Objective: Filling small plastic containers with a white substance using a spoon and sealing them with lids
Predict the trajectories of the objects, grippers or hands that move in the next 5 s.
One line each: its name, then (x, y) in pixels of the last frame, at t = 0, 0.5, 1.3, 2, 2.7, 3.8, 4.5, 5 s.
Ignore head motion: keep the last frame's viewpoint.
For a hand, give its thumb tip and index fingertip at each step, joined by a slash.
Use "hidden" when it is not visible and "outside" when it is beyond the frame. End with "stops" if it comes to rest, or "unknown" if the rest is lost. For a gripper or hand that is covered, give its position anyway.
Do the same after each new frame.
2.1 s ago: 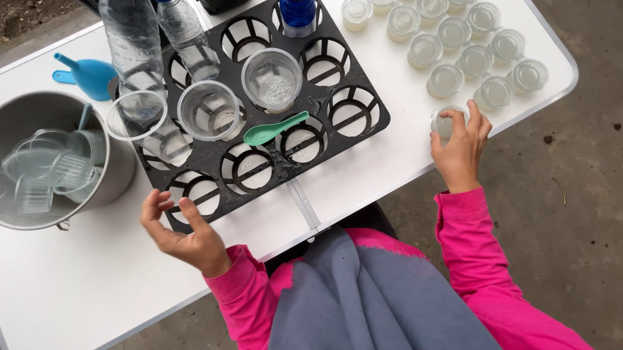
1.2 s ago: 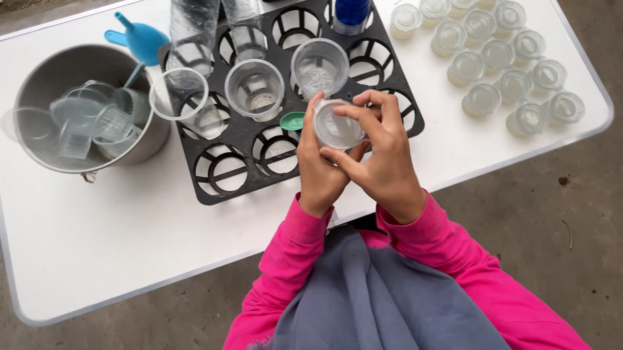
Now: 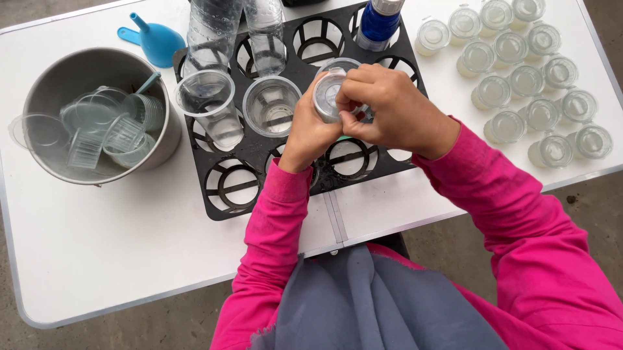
small clear plastic container with hinged lid: (334, 96) (336, 86) (334, 74) (339, 77) (338, 84) (331, 65) (350, 63) (237, 113)
left hand: (353, 111)/(349, 81) (362, 100)/(351, 74) (354, 92)/(347, 54) (363, 93)/(352, 70) (353, 103)/(352, 65) (325, 89)/(323, 49) (328, 64)/(346, 55) (268, 124)/(228, 88)
right hand: (344, 111)/(347, 109) (351, 93)/(351, 96) (344, 85)/(351, 90) (346, 96)/(346, 83) (354, 97)/(363, 97) (376, 48)/(377, 49) (396, 83)/(399, 85) (293, 129)/(289, 114)

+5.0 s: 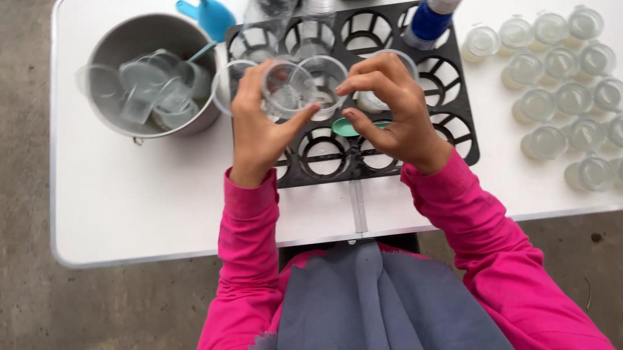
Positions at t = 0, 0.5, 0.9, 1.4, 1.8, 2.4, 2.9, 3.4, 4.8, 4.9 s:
small clear plastic container with hinged lid: (290, 87) (140, 61) (179, 69) stops
small clear plastic container with hinged lid: (544, 143) (544, 143) (544, 143) (544, 143) (544, 143) (535, 151) (547, 165) (439, 166) (377, 127) (376, 127)
left hand: (318, 101)/(287, 61) (166, 56)/(125, 48) (201, 57)/(157, 48) (274, 130)/(246, 108) (312, 173)/(297, 155) (327, 190)/(316, 173) (346, 206)/(341, 191) (436, 207)/(417, 152) (396, 157)/(385, 101) (395, 155)/(384, 99)
right hand: (345, 107)/(343, 92) (384, 140)/(379, 131) (430, 162)/(427, 152) (594, 196)/(604, 190) (529, 161)/(567, 153) (512, 152)/(539, 152) (525, 166)/(553, 169) (419, 181)/(444, 166) (393, 143)/(396, 144) (392, 141)/(394, 142)

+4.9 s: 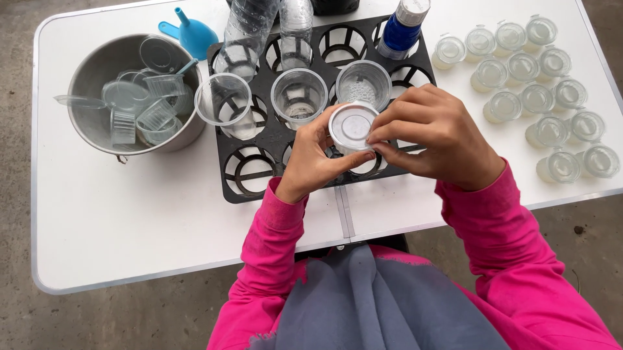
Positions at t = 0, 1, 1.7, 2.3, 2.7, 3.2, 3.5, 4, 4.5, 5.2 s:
small clear plastic container with hinged lid: (353, 128) (359, 126) (358, 123) (361, 109) (364, 106) (357, 100) (360, 100) (356, 86) (354, 70) (299, 86)
left hand: (374, 156)/(360, 104) (382, 149)/(362, 106) (367, 140)/(360, 102) (377, 128)/(364, 88) (378, 126)/(370, 86) (367, 115)/(363, 82) (382, 119)/(368, 86) (373, 101)/(356, 66) (340, 84)/(357, 59) (328, 99)/(300, 64)
right hand: (370, 142)/(372, 143) (355, 160)/(362, 137) (358, 135)/(364, 139) (359, 130)/(368, 124) (365, 122)/(372, 125) (363, 111)/(366, 113) (368, 100)/(374, 103) (389, 34)/(389, 41) (409, 57)/(409, 58) (329, 75)/(332, 76)

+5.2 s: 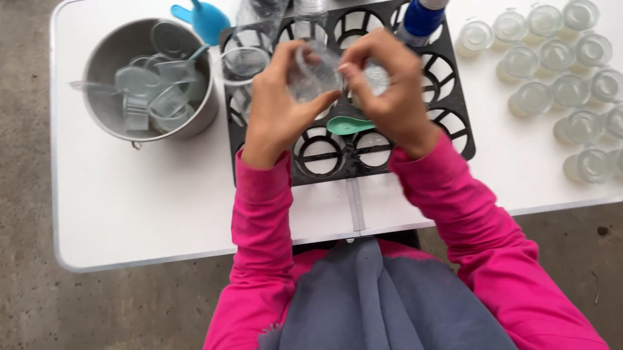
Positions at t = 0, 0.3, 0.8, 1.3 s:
small clear plastic container with hinged lid: (313, 76) (162, 88) (161, 102) (171, 101)
left hand: (343, 91)/(315, 53) (193, 89)/(156, 69) (186, 108)/(135, 82) (200, 98)/(128, 79)
right hand: (345, 65)/(349, 66) (302, 110)/(296, 93) (430, 140)/(429, 125) (556, 150)/(560, 142)

